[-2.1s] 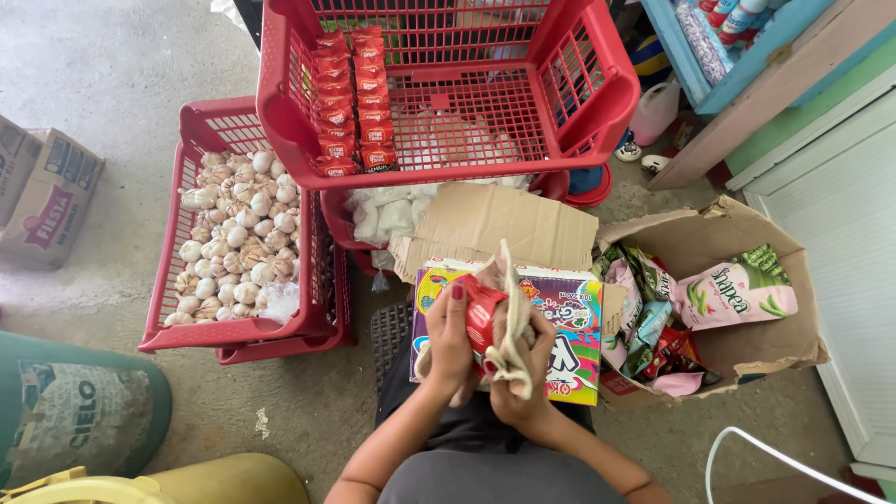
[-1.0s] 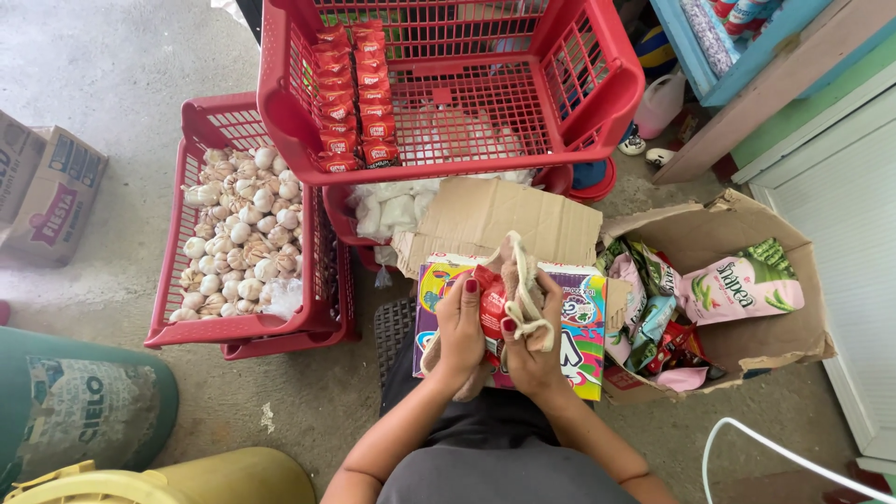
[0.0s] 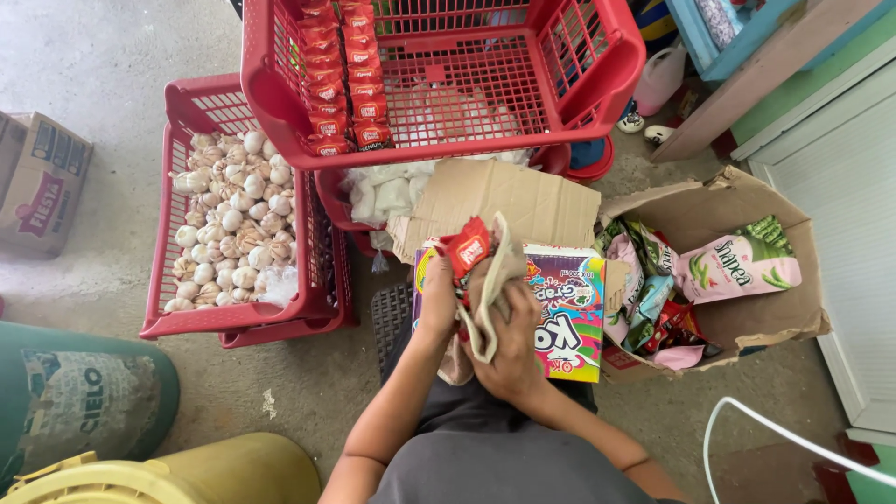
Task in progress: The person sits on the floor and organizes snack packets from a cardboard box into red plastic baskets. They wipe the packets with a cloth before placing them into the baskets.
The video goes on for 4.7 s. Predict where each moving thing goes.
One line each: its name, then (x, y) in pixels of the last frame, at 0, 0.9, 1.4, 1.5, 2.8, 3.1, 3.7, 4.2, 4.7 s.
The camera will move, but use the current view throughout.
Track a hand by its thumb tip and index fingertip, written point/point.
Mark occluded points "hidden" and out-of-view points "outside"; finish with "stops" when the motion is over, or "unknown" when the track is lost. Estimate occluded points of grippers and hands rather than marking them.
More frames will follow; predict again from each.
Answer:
red coffee packet: (468, 260) (474, 280) (474, 273) (451, 253) (495, 259) (502, 267) (503, 278) (515, 295) (508, 294)
brown star-patterned cloth: (486, 297) (493, 287) (497, 298) (502, 296) (514, 298) stops
left hand: (441, 250)/(473, 244) (462, 273)/(475, 254) (445, 263)/(463, 247) (417, 240)/(440, 226) (468, 261)/(472, 243) (460, 272)/(470, 259) (451, 284)/(457, 277) (489, 323)/(499, 281) (474, 309)/(478, 293)
right hand: (466, 335)/(478, 297) (479, 308)/(498, 266) (505, 290)/(516, 252) (546, 280)/(546, 259) (530, 285)/(545, 280) (541, 288)/(555, 278) (549, 296)/(561, 287) (563, 291)/(564, 285) (545, 312)/(557, 268)

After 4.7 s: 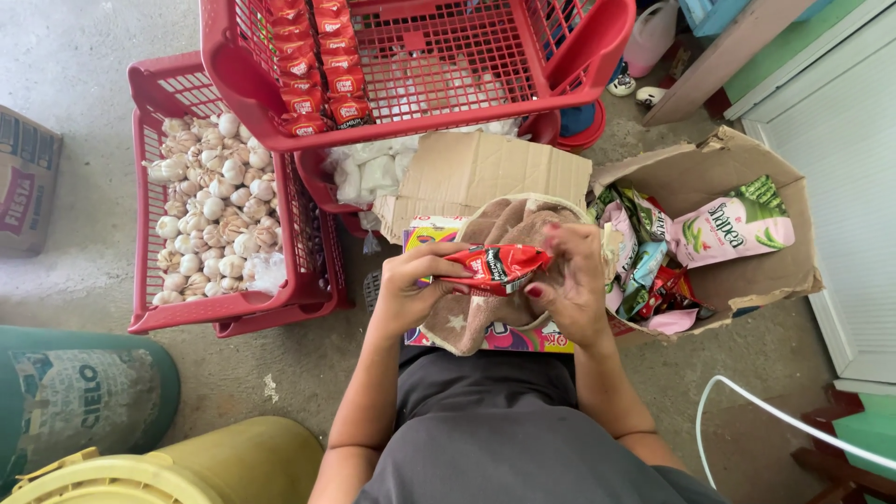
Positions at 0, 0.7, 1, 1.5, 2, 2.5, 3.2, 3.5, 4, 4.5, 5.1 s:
red coffee packet: (494, 267) (463, 279) (475, 277) (465, 270) (480, 253) (491, 238) (499, 239) (515, 239) (522, 248) (509, 251) (491, 257)
left hand: (462, 284)/(464, 269) (441, 250)/(444, 255) (453, 244)/(459, 253) (439, 220)/(455, 235) (451, 272)/(474, 201) (478, 246)/(476, 221) (465, 246)/(473, 234) (483, 273)/(492, 218) (487, 272)/(497, 247) (482, 276)/(492, 267) (450, 251)/(455, 241)
right hand: (533, 285)/(544, 238) (502, 294)/(509, 284) (485, 305)/(484, 268) (485, 297)/(488, 269) (523, 260)/(521, 240) (501, 267)/(516, 207) (538, 254)/(532, 230) (561, 246)/(549, 217) (561, 253)/(563, 220) (554, 259)/(568, 226) (529, 272)/(541, 236)

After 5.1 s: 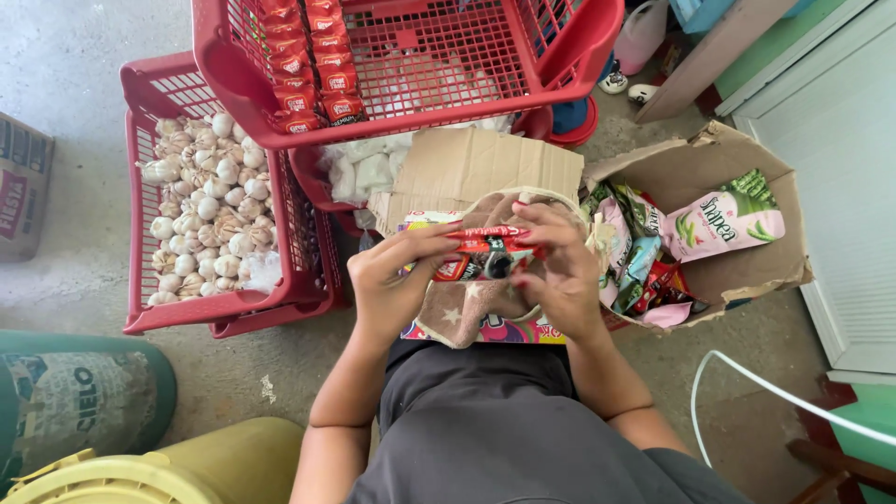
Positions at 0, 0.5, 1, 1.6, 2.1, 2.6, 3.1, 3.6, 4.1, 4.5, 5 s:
red coffee packet: (484, 255) (469, 261) (470, 259) (484, 252) (467, 256) (436, 214) (390, 41) (371, 53) (354, 55) (347, 70) (345, 83)
left hand: (443, 249)/(448, 239) (430, 230)/(431, 226) (439, 221)/(439, 219) (458, 223)/(448, 224) (463, 222)/(449, 186) (449, 152)/(433, 114) (341, 68)/(344, 30) (345, 77)/(351, 59) (341, 54)/(344, 55) stops
right hand: (522, 270)/(533, 234) (511, 267)/(518, 262) (511, 264)/(519, 261) (528, 250)/(535, 244) (489, 277)/(482, 232) (471, 250)/(457, 208) (403, 60)/(398, 21) (385, 77)/(378, 44) (373, 79)/(362, 48) (364, 89)/(364, 66) (362, 98)/(363, 81)

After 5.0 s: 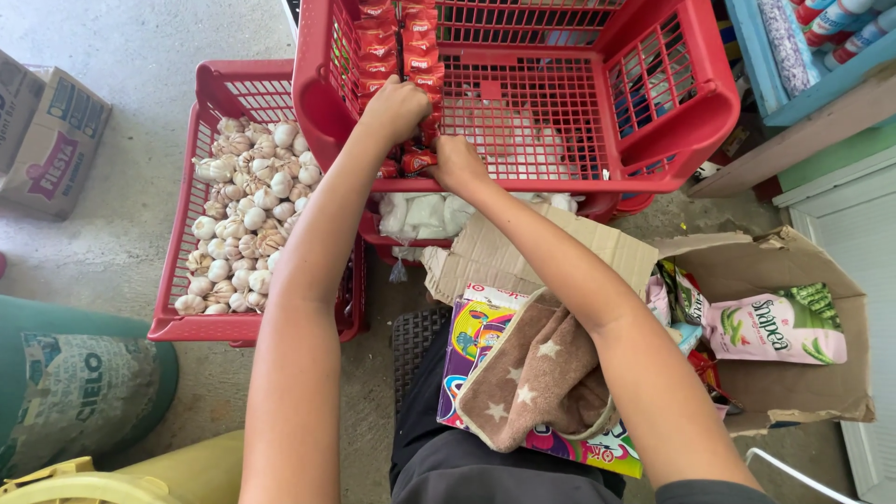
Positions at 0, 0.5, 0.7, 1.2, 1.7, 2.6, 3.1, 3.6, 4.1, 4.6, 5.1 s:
red coffee packet: (417, 164) (417, 155) (419, 158) (451, 161) stops
left hand: (409, 119)/(416, 118) (412, 106)/(415, 107) (411, 109)/(414, 107) (414, 115)/(410, 99) (370, 79)/(351, 39) (396, 73)/(373, 32) (476, 103)/(475, 68) (480, 99)/(471, 71) (470, 175)/(467, 122) (448, 178)/(475, 136) (447, 177)/(484, 138)
right hand: (426, 169)/(431, 150) (424, 165)/(437, 147) (420, 166)/(443, 150) (495, 63)/(477, 72) (485, 82)/(467, 81) (485, 71)/(474, 75) (480, 114)/(463, 123) (494, 114)/(476, 124) (477, 114)/(464, 120) (483, 135)/(461, 149) (468, 186)/(447, 169)

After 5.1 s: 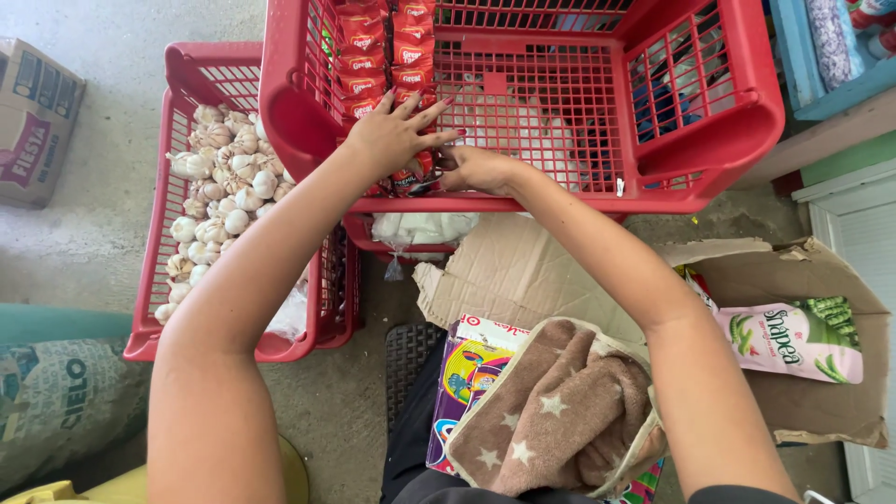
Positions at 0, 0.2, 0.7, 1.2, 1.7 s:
left hand: (419, 176)/(460, 132) (421, 191)/(458, 132) (359, 198)/(369, 101) (355, 162)/(374, 104) (366, 172)/(382, 95)
right hand: (443, 187)/(421, 165) (448, 187)/(429, 152) (412, 176)/(444, 81) (414, 166)/(440, 75) (417, 170)/(452, 78)

